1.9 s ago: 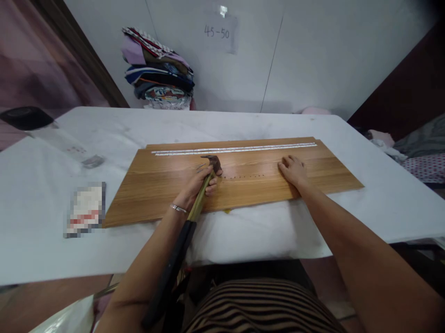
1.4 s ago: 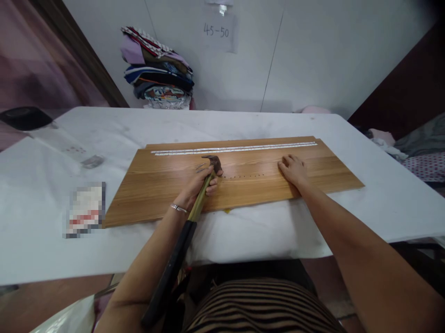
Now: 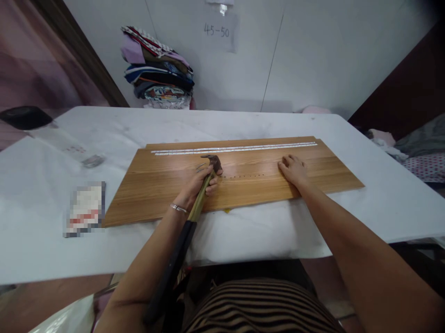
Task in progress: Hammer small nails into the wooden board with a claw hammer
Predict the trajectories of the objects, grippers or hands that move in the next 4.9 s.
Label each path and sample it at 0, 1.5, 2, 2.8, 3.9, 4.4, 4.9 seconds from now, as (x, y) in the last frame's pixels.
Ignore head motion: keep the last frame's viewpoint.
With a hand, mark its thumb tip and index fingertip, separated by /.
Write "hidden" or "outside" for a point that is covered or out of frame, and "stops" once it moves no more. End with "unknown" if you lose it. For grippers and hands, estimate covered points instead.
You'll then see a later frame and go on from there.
claw hammer with yellow and black handle: (192, 220) (193, 220) (194, 221) (194, 220) (195, 212) (210, 202) (228, 203)
left hand: (216, 164)/(221, 173) (218, 165)/(222, 174) (217, 165)/(222, 173) (216, 165)/(222, 173) (199, 158)/(205, 164) (184, 156)/(192, 162) (208, 160)/(212, 164)
right hand: (280, 162)/(280, 161) (280, 162)/(281, 161) (280, 162)/(281, 161) (280, 162)/(281, 160) (280, 163)/(281, 161) (263, 167)/(258, 165) (202, 179)/(209, 184)

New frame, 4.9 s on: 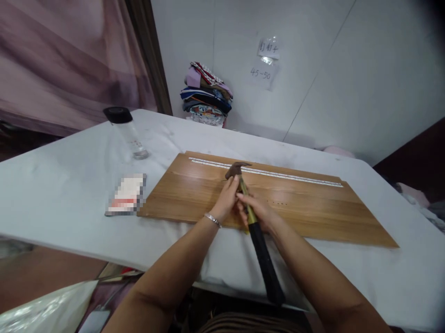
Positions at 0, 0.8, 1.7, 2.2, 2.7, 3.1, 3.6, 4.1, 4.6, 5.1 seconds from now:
claw hammer with yellow and black handle: (253, 223) (294, 230) (288, 228) (289, 229) (290, 229) (289, 231) (289, 230) (290, 232) (294, 237) (292, 238)
left hand: (242, 177)/(243, 181) (228, 181)/(229, 183) (237, 170)/(236, 169) unknown
right hand: (236, 194)/(239, 200) (285, 203)/(280, 202) (282, 204)/(278, 200) (282, 204)/(277, 200) (282, 205)/(277, 201) (281, 205)/(276, 201) (281, 205)/(276, 201) (281, 207)/(276, 203) (281, 209)/(272, 207) (278, 208)/(269, 208)

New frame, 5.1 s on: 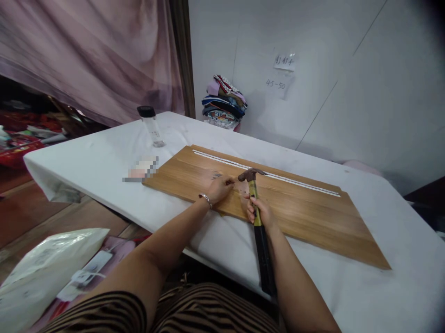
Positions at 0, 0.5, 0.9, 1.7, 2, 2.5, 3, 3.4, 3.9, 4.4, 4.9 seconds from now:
left hand: (232, 184)/(234, 184) (232, 185)/(234, 185) (232, 185)/(235, 185) (216, 184)/(221, 186) (218, 185)/(222, 186) (218, 185)/(222, 187) (218, 185)/(223, 187) (219, 186)/(222, 187) (219, 185)/(222, 187) (219, 186)/(222, 188) (225, 185)/(228, 183)
right hand: (250, 198)/(246, 198) (249, 198)/(245, 197) (247, 199)/(243, 199) (242, 200)/(244, 206) stops

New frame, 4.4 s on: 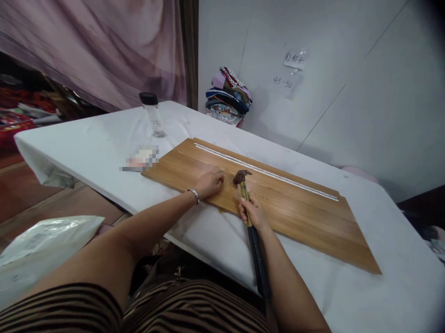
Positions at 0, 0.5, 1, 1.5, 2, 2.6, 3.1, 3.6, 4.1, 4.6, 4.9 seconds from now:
left hand: (219, 181)/(222, 183) (226, 181)/(229, 179) (228, 184)/(230, 183) stops

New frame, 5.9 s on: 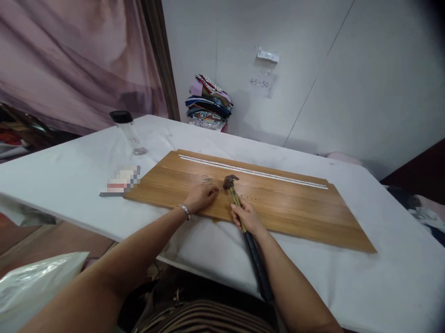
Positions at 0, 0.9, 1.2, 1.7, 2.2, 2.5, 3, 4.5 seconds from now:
left hand: (217, 192)/(218, 193) (217, 192)/(219, 192) (217, 192)/(219, 192) (217, 192)/(219, 192) (217, 193)/(220, 193) (218, 192)/(221, 192) (218, 195)/(220, 195) (204, 177)/(204, 179)

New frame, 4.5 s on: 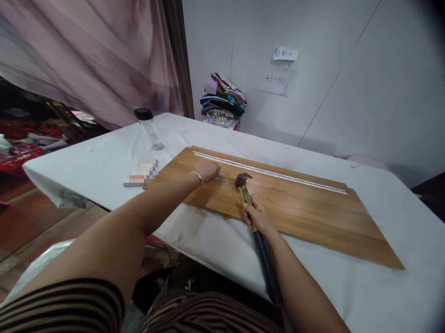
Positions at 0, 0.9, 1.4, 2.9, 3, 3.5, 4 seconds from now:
claw hammer with yellow and black handle: (257, 232) (256, 231) (256, 231) (257, 232) (257, 231) (259, 229) (264, 226)
small metal nail: hidden hidden (209, 171) hidden hidden (229, 184) (235, 187)
left hand: (216, 173)/(215, 175) (211, 175)/(212, 176) (208, 176)/(210, 171) (219, 190)/(218, 195) (218, 190)/(216, 193) (230, 183)/(223, 196) (234, 185)/(232, 190)
right hand: (242, 203)/(244, 205) (242, 203)/(244, 204) (242, 203)/(244, 204) (243, 203)/(246, 205) (243, 203)/(246, 205) (249, 201)/(250, 201) (254, 197)/(254, 195)

